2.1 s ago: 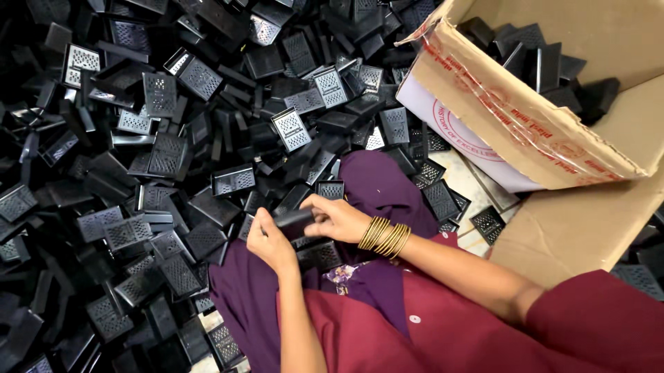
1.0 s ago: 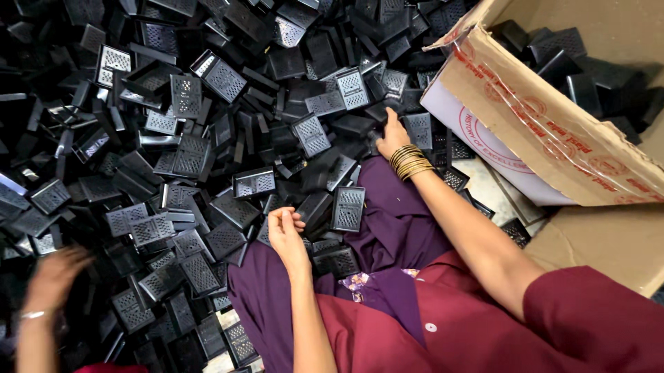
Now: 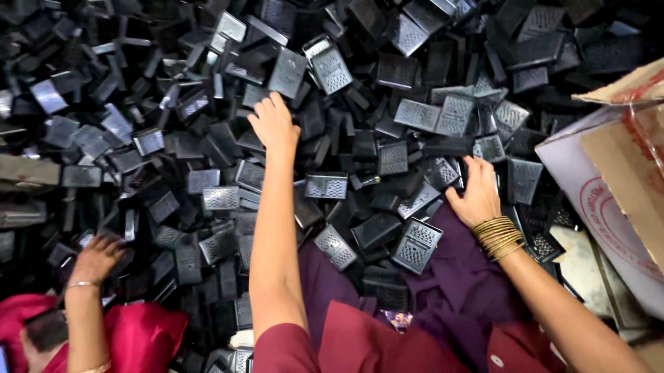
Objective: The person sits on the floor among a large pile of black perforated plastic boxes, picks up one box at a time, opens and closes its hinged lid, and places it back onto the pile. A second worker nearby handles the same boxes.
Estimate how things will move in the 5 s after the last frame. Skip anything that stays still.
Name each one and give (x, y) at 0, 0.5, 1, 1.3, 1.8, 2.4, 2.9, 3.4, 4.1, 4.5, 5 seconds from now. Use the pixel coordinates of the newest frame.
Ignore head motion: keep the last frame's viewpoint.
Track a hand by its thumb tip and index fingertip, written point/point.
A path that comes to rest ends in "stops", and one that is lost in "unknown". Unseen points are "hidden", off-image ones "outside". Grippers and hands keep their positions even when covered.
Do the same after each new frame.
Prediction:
black perforated box half: hidden hidden hidden hidden hidden hidden (374, 249) (301, 195) (378, 222) (360, 231) (377, 235)
black perforated box half: hidden hidden hidden hidden hidden hidden (407, 226) (414, 224) (404, 227) (407, 221) (389, 235)
handful of black plastic box parts: hidden (276, 110) (261, 125) (362, 225) (403, 243) (403, 243) hidden hidden hidden hidden hidden
left hand: (292, 122)/(274, 92) (285, 124)/(269, 95) (273, 121)/(244, 108) (339, 228)/(331, 185) (293, 141)/(278, 114) (339, 205)/(339, 190) (371, 245)/(368, 243) (317, 200)/(288, 188) (377, 218)/(372, 194) (331, 223)/(354, 195) (352, 229)/(364, 198)
right hand: (447, 186)/(468, 151) (445, 190)/(463, 157) (442, 186)/(459, 154) (442, 186)/(457, 153) (447, 189)/(463, 155) (443, 180)/(458, 148) (414, 241)/(419, 217) (422, 251)/(417, 213) (405, 253)/(405, 224) (405, 240)/(415, 197) (381, 266)/(382, 213)

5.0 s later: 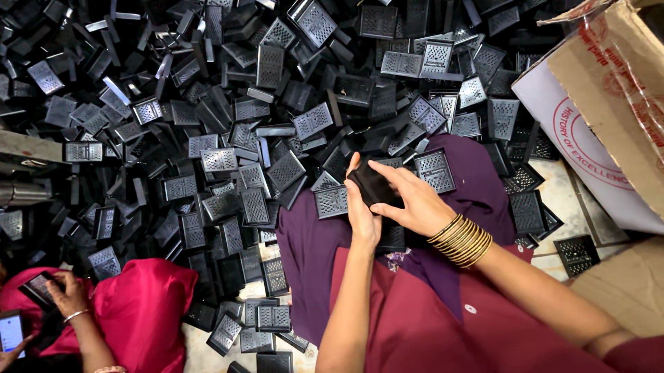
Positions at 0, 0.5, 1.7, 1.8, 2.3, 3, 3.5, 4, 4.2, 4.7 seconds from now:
black perforated box half: (368, 185) (371, 188) (362, 201) (403, 160) hidden hidden hidden hidden hidden hidden
black perforated box half: hidden hidden hidden hidden hidden (388, 170) (376, 153) (376, 168) (381, 168) (374, 171)
black perforated box half: hidden hidden hidden hidden hidden (455, 172) (451, 172) (410, 147) (392, 167) (384, 167)
left hand: (344, 181)/(355, 155) (351, 181)/(364, 157) (302, 197)/(335, 196) (290, 207)/(321, 189) (281, 209)/(299, 195) (399, 180)/(376, 152) (387, 169)/(361, 143) (358, 163)/(364, 141) (362, 166)/(370, 143) (359, 171)/(366, 147)
right hand: (374, 212)/(371, 162) (375, 216)/(367, 161) (382, 210)/(383, 193) (421, 178)/(424, 155) (412, 202)/(408, 182) (450, 166)/(453, 144) (463, 198)/(448, 158) (416, 177)/(419, 140) (386, 190)/(392, 147) (377, 196)/(379, 142)

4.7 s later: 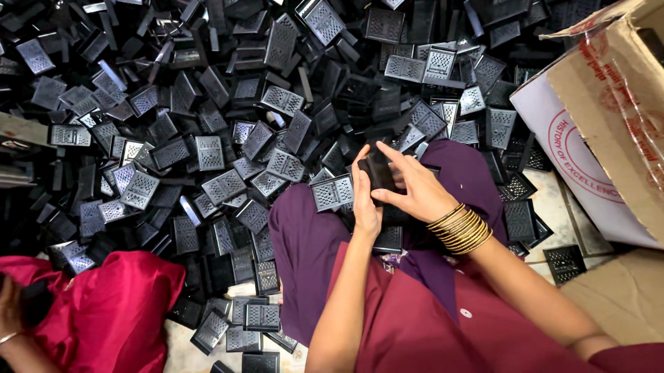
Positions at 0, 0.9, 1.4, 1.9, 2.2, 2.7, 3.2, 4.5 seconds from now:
black perforated box half: (384, 168) (381, 170) (382, 172) (382, 173) (382, 168) (381, 170) (381, 174) (432, 135)
left hand: (358, 171)/(367, 148) (355, 170)/(366, 150) (358, 171)/(369, 150) (359, 170)/(369, 150) (357, 169)/(368, 150) (358, 169)/(370, 150) (357, 170)/(369, 151) (337, 170)/(358, 149)
right hand: (376, 196)/(381, 143) (379, 195)/(381, 146) (376, 196)/(380, 147) (375, 197)/(379, 149) (374, 196)/(382, 145) (374, 194)/(382, 144) (373, 197)/(378, 150) (434, 142)/(439, 119)

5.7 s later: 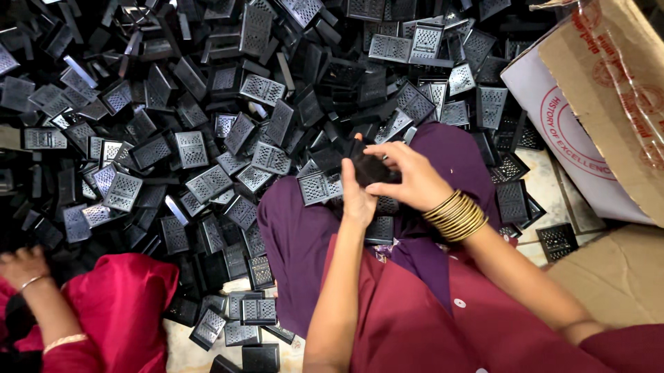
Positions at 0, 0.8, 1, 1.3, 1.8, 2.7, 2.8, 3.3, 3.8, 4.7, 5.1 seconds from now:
black perforated box half: (366, 168) (366, 169) (368, 169) (366, 172) (364, 171) (354, 178) (362, 177) hidden hidden hidden hidden
left hand: (339, 157)/(354, 134) (342, 158)/(355, 134) (346, 158)/(357, 134) (342, 161)/(354, 137) (337, 162)/(347, 137) (315, 165)/(335, 176) (326, 159)/(341, 171) (316, 157)/(329, 148) (305, 171)/(304, 165) (300, 182)/(288, 175) (304, 183)/(292, 175)
right hand: (373, 186)/(374, 148) (366, 193)/(364, 143) (367, 193)/(365, 144) (365, 194)/(365, 146) (364, 195)/(364, 144) (366, 196)/(372, 183) (375, 193)/(381, 181) (429, 118)/(417, 99) (287, 69)/(313, 34) (307, 86)/(298, 81) outside

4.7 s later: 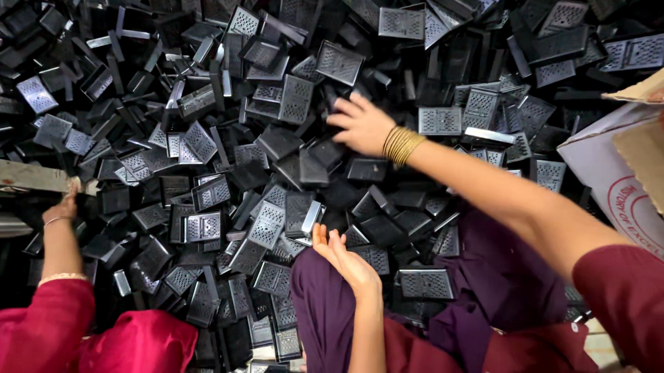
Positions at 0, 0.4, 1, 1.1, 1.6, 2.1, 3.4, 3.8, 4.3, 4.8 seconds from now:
left hand: (331, 235)/(317, 224) (335, 235)/(321, 224) (349, 231)/(336, 219) (362, 214)/(359, 201) (348, 121)/(336, 119) (359, 117)/(340, 112) (393, 283)/(391, 257) (323, 295)/(325, 285) (398, 291)/(374, 256) (355, 283)/(328, 253)
right hand: (344, 137)/(335, 131) (397, 53)/(386, 43) (350, 112)/(338, 90) (366, 99)/(356, 84) (391, 87)/(396, 88) (378, 94)/(380, 85) (451, 244)/(440, 243) (431, 218)/(406, 208) (477, 204)/(484, 187) (504, 240)/(496, 211)

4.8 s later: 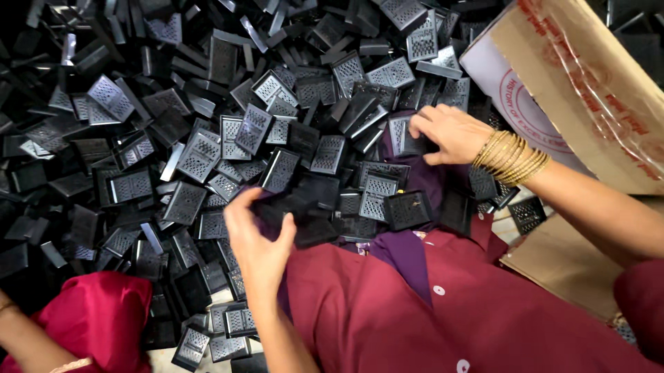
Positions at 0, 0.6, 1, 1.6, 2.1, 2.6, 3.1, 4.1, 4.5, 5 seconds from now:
black perforated box half: hidden hidden hidden (318, 188) (317, 182) (318, 170) (314, 172) (321, 178) (322, 179) (324, 182)
black perforated box half: hidden hidden (399, 129) (392, 138) (396, 138) (388, 132) (338, 165) (333, 176) stops
left hand: (290, 216)/(257, 191) (288, 184)/(310, 167) (342, 184)/(331, 170) (306, 192)/(297, 168) (289, 182)/(295, 160) (286, 179)/(293, 156) (297, 175)/(300, 151) (302, 178)/(305, 152) stops
right hand: (427, 160)/(416, 134) (384, 169)/(376, 158) (397, 158)/(397, 141) (409, 142)/(400, 130) (409, 162)/(409, 125) (390, 158)/(386, 122) (350, 190)/(332, 155) (332, 202)/(320, 151) (328, 200)/(316, 150) (329, 203)/(317, 155)

